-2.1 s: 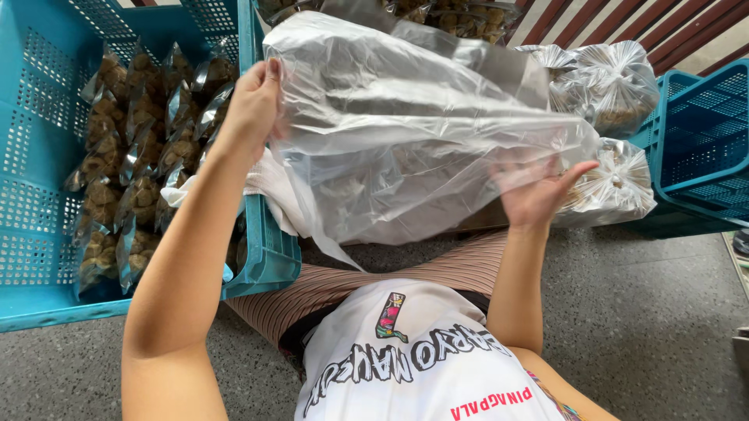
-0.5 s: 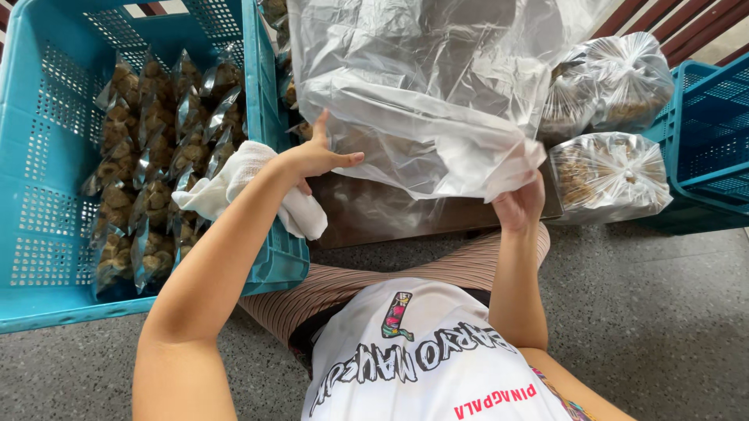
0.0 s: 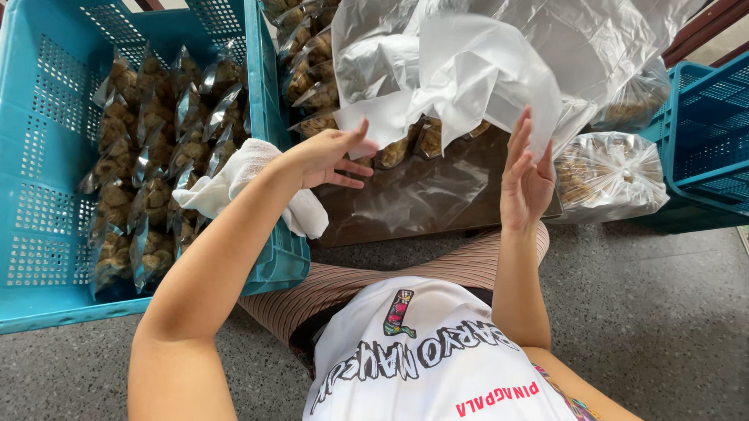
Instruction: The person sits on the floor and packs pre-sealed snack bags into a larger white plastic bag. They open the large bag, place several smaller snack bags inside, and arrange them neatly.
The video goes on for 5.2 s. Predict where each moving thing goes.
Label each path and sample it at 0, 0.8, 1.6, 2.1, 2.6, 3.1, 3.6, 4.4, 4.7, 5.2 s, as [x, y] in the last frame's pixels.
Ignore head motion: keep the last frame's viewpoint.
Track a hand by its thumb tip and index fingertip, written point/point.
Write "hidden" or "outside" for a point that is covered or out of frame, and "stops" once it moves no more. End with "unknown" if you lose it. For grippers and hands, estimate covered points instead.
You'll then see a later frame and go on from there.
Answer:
large translucent white plastic bag: [480, 70] [470, 73] [415, 84] [400, 69] [410, 102] [453, 107] [448, 104] [426, 132] [424, 131] [414, 150]
left hand: [362, 118]/[371, 147] [331, 123]/[328, 79] [412, 186]/[392, 170] [256, 57]/[229, 75] [204, 38]/[244, 37] [349, 173]/[313, 161] [416, 233]/[402, 231] [300, 199]/[313, 188] [300, 201]/[319, 171] [322, 226]/[340, 230]
right hand: [546, 147]/[537, 121] [549, 167]/[548, 154] [378, 173]/[400, 149] [514, 132]/[518, 138] [567, 180]/[553, 162] [593, 173]/[591, 158] [424, 207]/[423, 187] [547, 174]/[526, 175] [586, 170]/[565, 166] [588, 172]/[594, 162]

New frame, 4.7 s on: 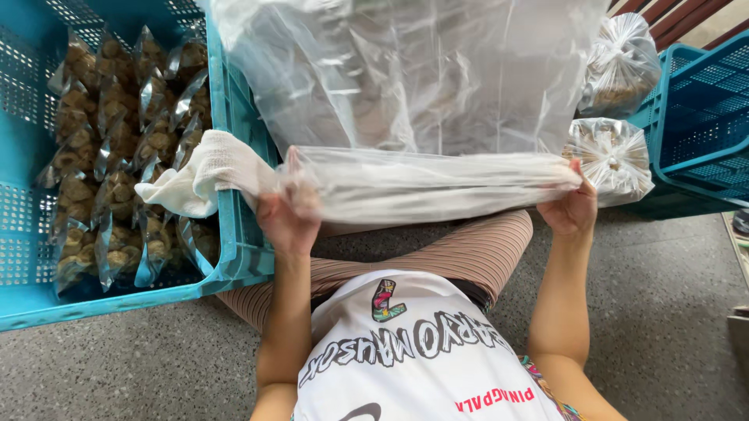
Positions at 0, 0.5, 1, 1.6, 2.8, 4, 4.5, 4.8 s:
large translucent white plastic bag: [415, 123] [405, 143] [451, 177] [429, 187] [408, 207] [406, 205] [417, 210] [392, 208]
left hand: [288, 196]/[307, 165] [311, 222]/[330, 226] [369, 275]/[371, 267] [350, 275]/[348, 248] [312, 212]/[321, 199] [296, 225]/[303, 230] [310, 230]/[311, 220] [274, 191]/[284, 189]
right hand: [581, 163]/[559, 159] [583, 166]/[589, 155] [633, 218]/[644, 184] [598, 182]/[601, 178] [537, 222]/[546, 218] [529, 184]/[523, 178] [534, 175]/[550, 161] [502, 205]/[498, 174]

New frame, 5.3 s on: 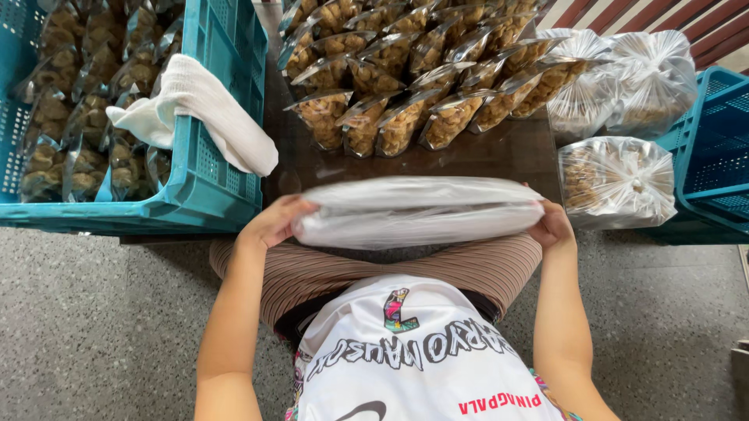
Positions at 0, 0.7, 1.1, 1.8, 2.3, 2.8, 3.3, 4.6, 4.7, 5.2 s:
large translucent white plastic bag: [418, 213] [407, 193] [399, 191] [397, 185] [398, 187] [394, 186] [395, 185] [391, 184] [391, 179] [391, 174]
clear pouch of brown snacks: [400, 126] [400, 126] [400, 126] [400, 126] [400, 126] [400, 126] [387, 111] [390, 195] [391, 187] [391, 182]
white cloth: [197, 111] [216, 108] [201, 114] stops
left hand: [313, 206]/[320, 203] [315, 204]/[313, 181] [314, 200]/[309, 176] [320, 197]/[308, 180] [322, 202]/[315, 174] [371, 213]/[368, 169] [365, 201]/[373, 166] [350, 192]/[354, 175] [359, 214]/[362, 204] [343, 143]/[325, 123]
right hand: [532, 195]/[527, 185] [480, 199]/[490, 174] [487, 198]/[487, 177] [462, 198]/[466, 187] [402, 211]/[423, 161] [406, 205]/[422, 157] [379, 138]/[418, 103] [381, 201]/[389, 174] [380, 187]/[405, 160] [393, 168]/[413, 147]

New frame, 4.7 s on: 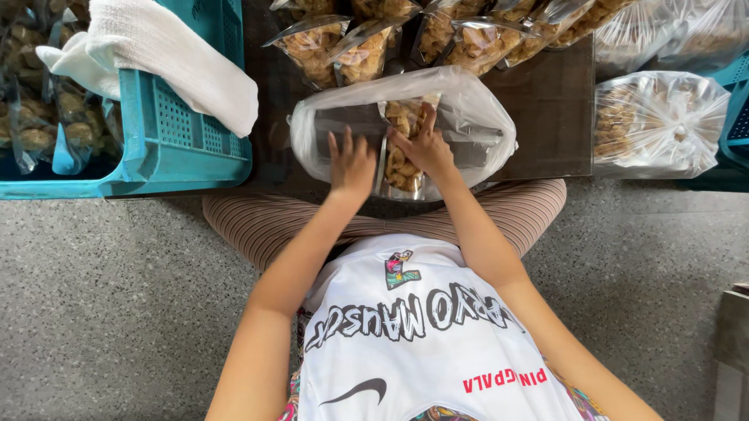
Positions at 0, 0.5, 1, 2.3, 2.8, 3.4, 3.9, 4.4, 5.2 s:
large translucent white plastic bag: [404, 133] [408, 141] [408, 141] [408, 141] [420, 124] [404, 121] stops
clear pouch of brown snacks: [405, 146] [405, 141] [452, 130] stops
clear pouch of brown snacks: [362, 55] [362, 55] [410, 97] hidden [398, 125] stops
clear pouch of brown snacks: [311, 49] [311, 49] [311, 49] [350, 118] [362, 121] [353, 120] stops
clear pouch of brown snacks: [481, 47] [481, 47] [481, 47] [481, 47] [481, 47] [505, 41] [561, 81] [447, 106] [467, 98]
left hand: [366, 169]/[370, 158] [349, 88]/[326, 63] [381, 64]/[385, 57] [313, 53]/[305, 44] [345, 164]/[323, 135] [365, 157]/[347, 123] [404, 176]/[412, 133] [386, 172]/[396, 137] [401, 130]/[397, 90]
right hand: [391, 139]/[421, 106] [407, 117]/[431, 93] [377, 124]/[449, 81] [361, 154]/[386, 89] [351, 123]/[374, 81] [489, 61]/[537, 46] [525, 87]/[568, 67] [418, 108]/[446, 67] [426, 91]/[452, 58]

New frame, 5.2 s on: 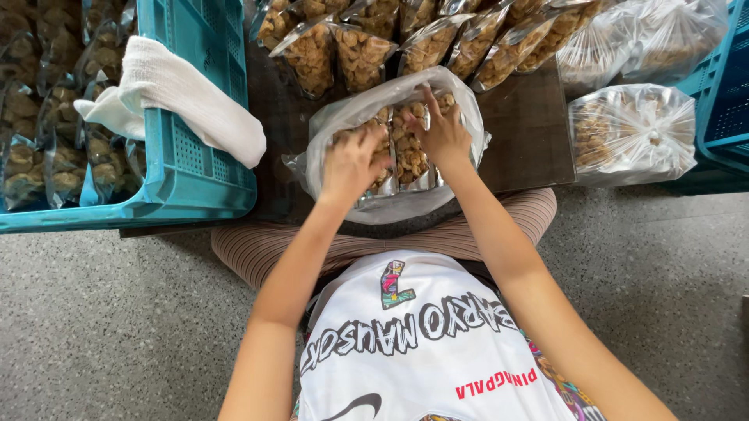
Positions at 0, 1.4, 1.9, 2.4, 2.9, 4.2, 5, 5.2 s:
large translucent white plastic bag: [394, 146] [394, 146] [394, 146] [394, 146] [394, 146] [408, 130] [399, 142] [403, 134]
clear pouch of brown snacks: [363, 58] [395, 136] [386, 139] [392, 144] stops
left hand: [388, 157]/[380, 121] [366, 150]/[366, 131] [362, 158]/[360, 143] [361, 160]/[358, 146] [357, 161]/[359, 138] [428, 164]/[447, 161] [444, 167]/[460, 169] [453, 154]/[476, 152]
right hand: [407, 120]/[429, 89] [383, 160]/[386, 119] [373, 149]/[379, 112] [383, 142]/[384, 114] [386, 135]/[396, 107] [530, 124]/[506, 119] [487, 134]/[490, 132] [493, 122]/[490, 120]

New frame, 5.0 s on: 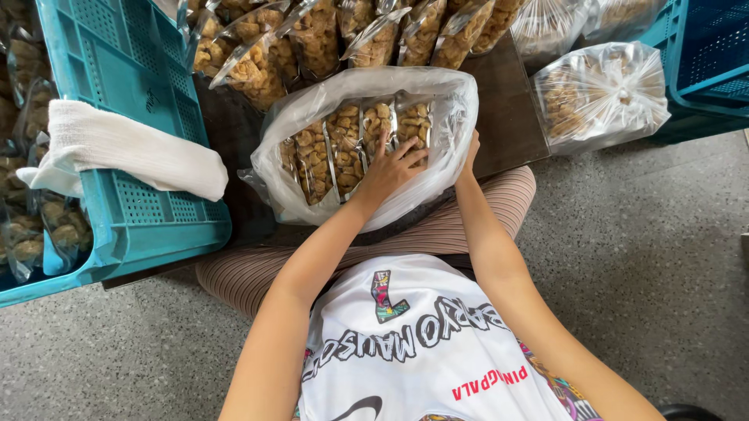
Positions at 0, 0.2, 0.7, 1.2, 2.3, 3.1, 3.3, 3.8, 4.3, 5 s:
large translucent white plastic bag: [365, 146] [368, 138] [363, 144] [365, 140] [363, 139] [408, 133] [408, 135] [394, 145] [393, 145] [401, 154]
left hand: [412, 165]/[428, 164] [417, 152]/[439, 146] [416, 160]/[435, 150] [428, 159]/[430, 147] [320, 212]/[317, 190] [284, 153]/[284, 151] [287, 158]/[283, 154] [277, 164]/[277, 167] [279, 174]/[276, 158] [286, 182]/[272, 163]
right hand: [452, 122]/[455, 120] [455, 110]/[453, 108] [421, 81]/[418, 77] [413, 43]/[406, 36] [319, 209]/[306, 185] [338, 202]/[325, 180] [340, 198]/[327, 176] [335, 197]/[321, 176] [337, 194]/[322, 175] [337, 187]/[320, 167]

